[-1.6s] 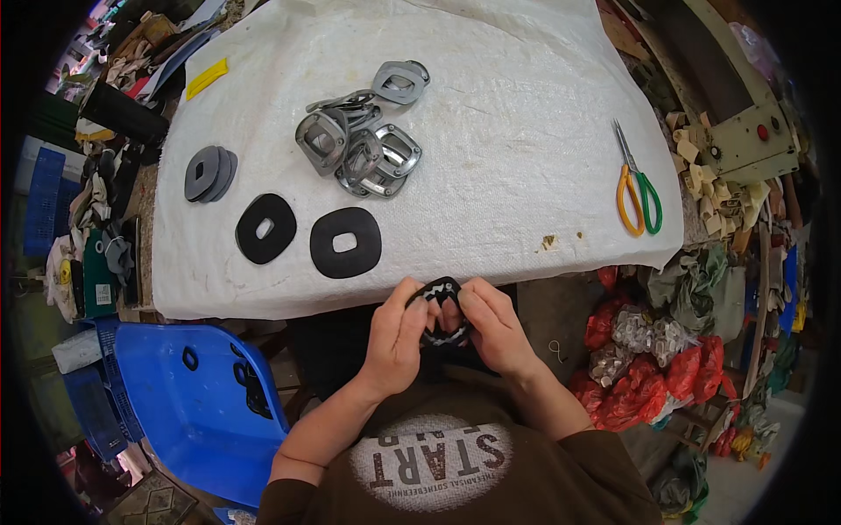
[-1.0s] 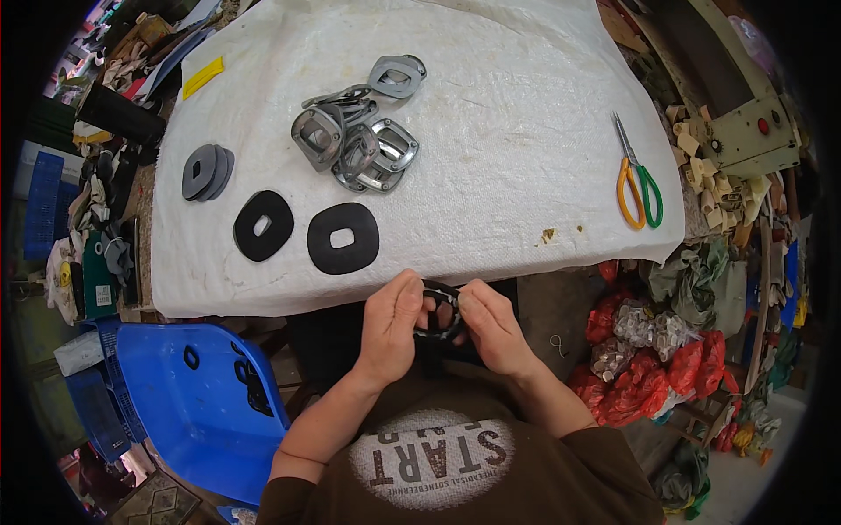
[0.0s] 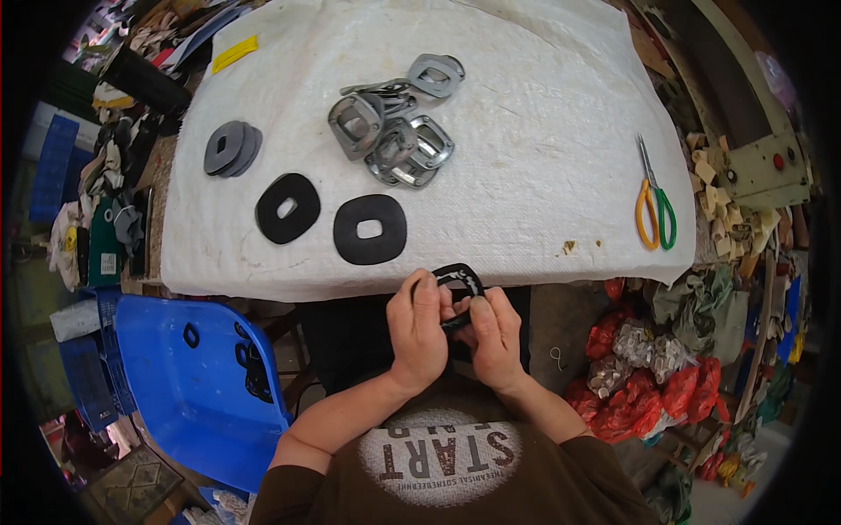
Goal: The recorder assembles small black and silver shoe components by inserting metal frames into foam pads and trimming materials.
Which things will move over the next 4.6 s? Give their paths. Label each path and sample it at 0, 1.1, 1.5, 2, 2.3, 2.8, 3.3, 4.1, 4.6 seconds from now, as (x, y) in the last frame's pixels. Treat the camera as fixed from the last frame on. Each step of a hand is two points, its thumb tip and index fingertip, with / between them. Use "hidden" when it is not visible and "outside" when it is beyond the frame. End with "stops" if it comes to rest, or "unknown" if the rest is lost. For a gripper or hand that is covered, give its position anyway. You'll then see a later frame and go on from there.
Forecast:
black oval foam pad: (369, 228) (369, 228) (406, 221) (442, 236) stops
silver metal buckle frame: hidden hidden (474, 112) (512, 207) (511, 208) (499, 197) (510, 214) (454, 242) (444, 241)
left hand: (424, 276)/(439, 301) (319, 294)/(313, 269) (435, 280)/(440, 241) (458, 289)/(473, 253) (442, 285)/(455, 255) (405, 289)/(413, 263) (403, 285)/(414, 260) (398, 277)/(410, 253) (396, 279)/(407, 259)
right hand: (475, 302)/(462, 308) (429, 153)/(412, 131) (479, 130)/(471, 126) (531, 239)/(532, 214) (512, 244)/(528, 202) (523, 250)/(516, 199) (514, 248)/(506, 196) (467, 276)/(475, 224) (458, 273)/(463, 226)

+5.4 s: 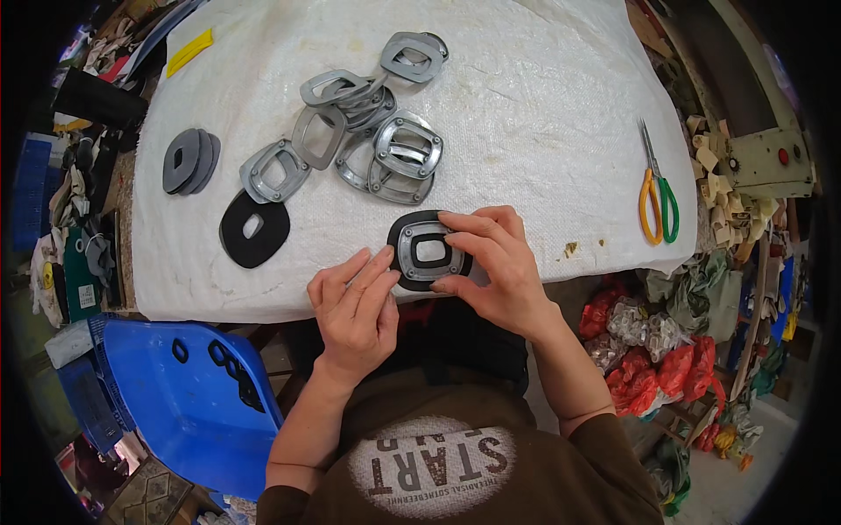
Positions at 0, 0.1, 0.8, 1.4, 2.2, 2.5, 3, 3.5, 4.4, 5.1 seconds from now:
black oval foam pad: (428, 249) (428, 249) (428, 249) (427, 248) (416, 297) (429, 323) (430, 333) (434, 347) (444, 349) (441, 342)
silver metal buckle frame: (430, 251) (429, 251) (430, 251) (430, 250) (416, 304) (433, 329) (433, 338) (437, 353) (444, 354) (443, 346)
right hand: (448, 283)/(454, 240) (448, 283)/(453, 241) (448, 282)/(451, 241) (448, 280)/(453, 237) (447, 373)/(461, 298) (471, 314)/(473, 269) (472, 324)/(470, 264) (481, 327)/(451, 291) (505, 282)/(434, 298) (451, 341)/(468, 290)

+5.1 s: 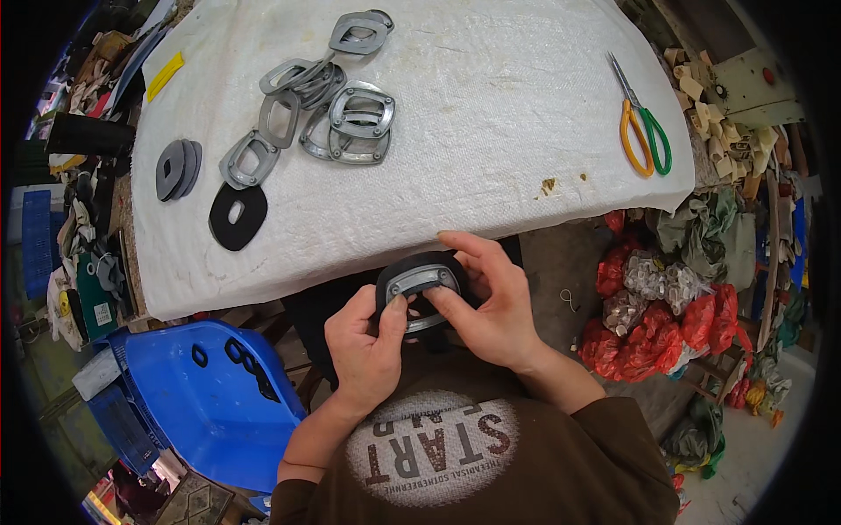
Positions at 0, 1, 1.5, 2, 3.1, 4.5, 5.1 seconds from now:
black oval foam pad: (422, 297) (430, 292) (438, 296) (433, 286) (388, 265) (384, 270) (422, 279)
silver metal buckle frame: (423, 299) (431, 296) (439, 300) (434, 290) (388, 270) (384, 276) (422, 283)
scissors with orange and green handles: (636, 117) (636, 117) (636, 117) (636, 117) (553, 279) (583, 145) (591, 133)
left hand: (399, 296)/(407, 298) (408, 296)/(419, 293) (415, 297)/(424, 297) (401, 291)/(423, 291) (353, 280)/(369, 261) (349, 280)/(367, 269) (397, 289)/(403, 278)
right hand: (432, 294)/(441, 239) (445, 290)/(455, 244) (441, 293)/(447, 251) (488, 262)/(494, 217) (525, 286)/(549, 205) (588, 177)/(600, 140) (428, 280)/(415, 239)

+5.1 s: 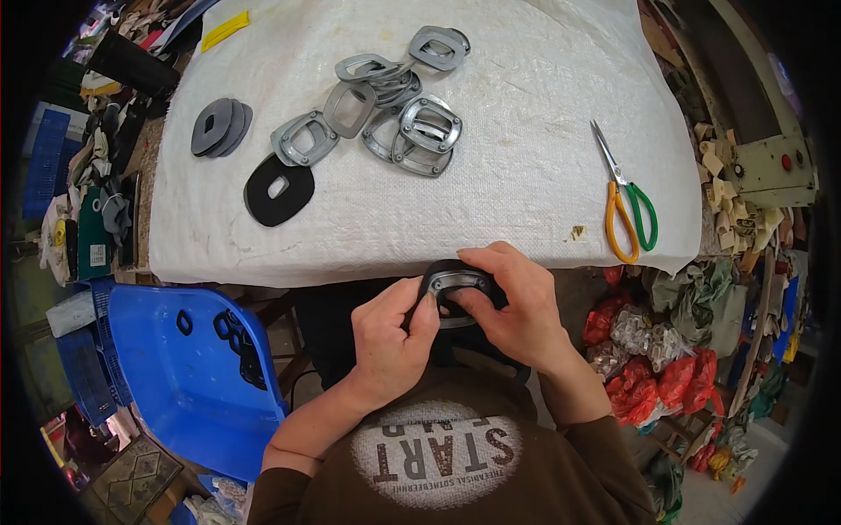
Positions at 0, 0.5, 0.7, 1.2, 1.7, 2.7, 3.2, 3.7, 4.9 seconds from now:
black oval foam pad: (456, 294) (457, 299) (461, 301) (458, 290) (470, 296) (467, 293) (479, 292) (482, 299) (472, 294)
silver metal buckle frame: (456, 298) (458, 303) (461, 303) (459, 295) (470, 300) (467, 297) (479, 296) (480, 302) (470, 297)
left hand: (430, 299)/(436, 289) (430, 302)/(436, 297) (431, 302)/(438, 295) (428, 297)/(438, 291) (435, 303)/(440, 300) (439, 300)/(440, 301) (448, 287)/(469, 283) (437, 281)/(453, 307) (418, 289)/(440, 314)
right hand: (460, 295)/(462, 255) (454, 296)/(468, 273) (454, 286)/(475, 266) (468, 281)/(483, 252) (463, 284)/(478, 248) (475, 284)/(482, 248) (487, 280)/(490, 244) (491, 275)/(511, 233) (473, 275)/(502, 225)

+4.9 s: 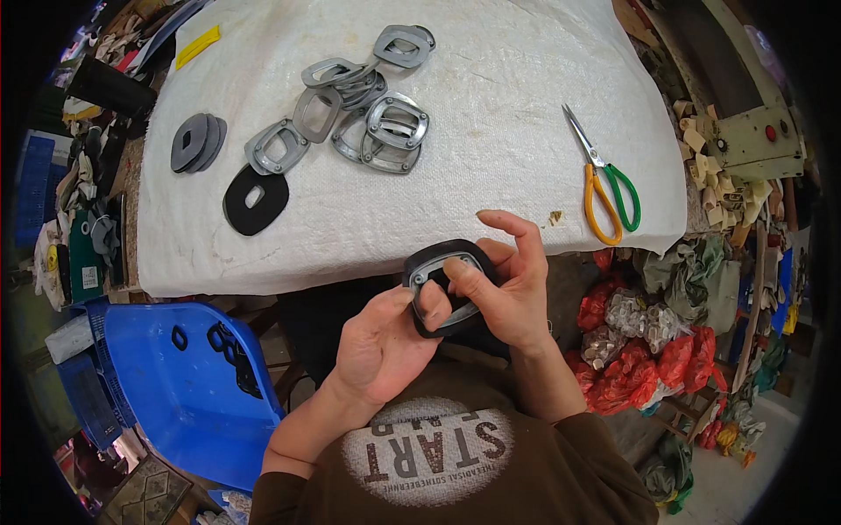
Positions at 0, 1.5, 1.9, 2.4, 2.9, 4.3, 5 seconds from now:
black oval foam pad: (451, 286) (450, 275) (438, 267) (437, 271) (431, 259) (436, 263) (437, 263)
silver metal buckle frame: (449, 289) (452, 279) (438, 271) (438, 275) (431, 263) (437, 267) (437, 268)
left hand: (396, 283)/(419, 307) (414, 275)/(432, 278) (403, 271)/(417, 279) (400, 266)/(418, 276) (395, 263)/(409, 271) (429, 287)/(419, 271) (413, 269)/(422, 275)
right hand: (452, 267)/(478, 215) (498, 280)/(483, 221) (501, 312)/(499, 244) (463, 323)/(444, 301) (477, 295)/(491, 240) (470, 273)/(465, 250) (464, 261)/(460, 243)

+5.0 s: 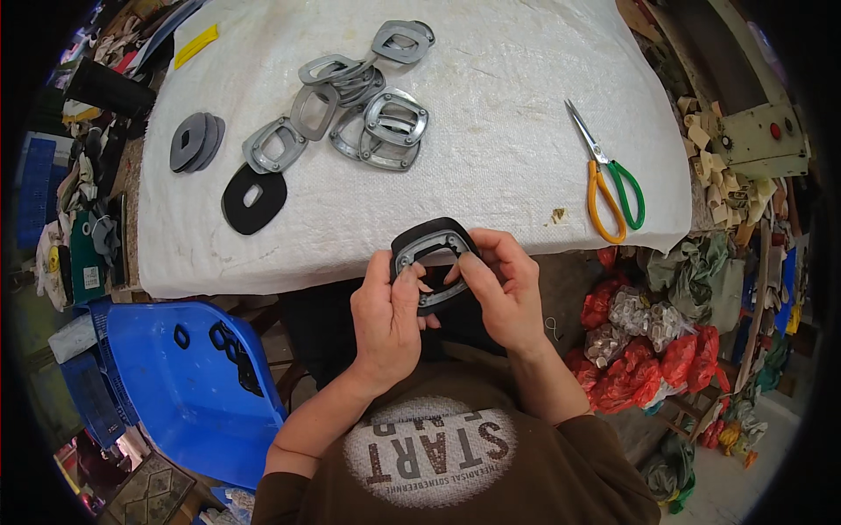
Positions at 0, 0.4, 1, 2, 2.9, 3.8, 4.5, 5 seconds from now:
black oval foam pad: (434, 262) (453, 270) (454, 269) (452, 267) (459, 250) (436, 256) (421, 264) (423, 270)
silver metal buckle frame: (434, 268) (453, 275) (454, 274) (452, 271) (459, 254) hidden hidden hidden
left hand: (408, 269)/(418, 275) (421, 279)/(437, 276) (416, 272)/(439, 264) (430, 288)/(439, 275) (445, 302)/(455, 267) (413, 268)/(424, 258) (406, 266)/(404, 269) (406, 272)/(410, 273)
right hand: (460, 260)/(456, 242) (447, 273)/(449, 246) (468, 258)/(461, 233) (479, 275)/(486, 235) (485, 263)/(501, 220) (452, 293)/(459, 259) (439, 290)/(467, 286) (466, 276)/(465, 270)

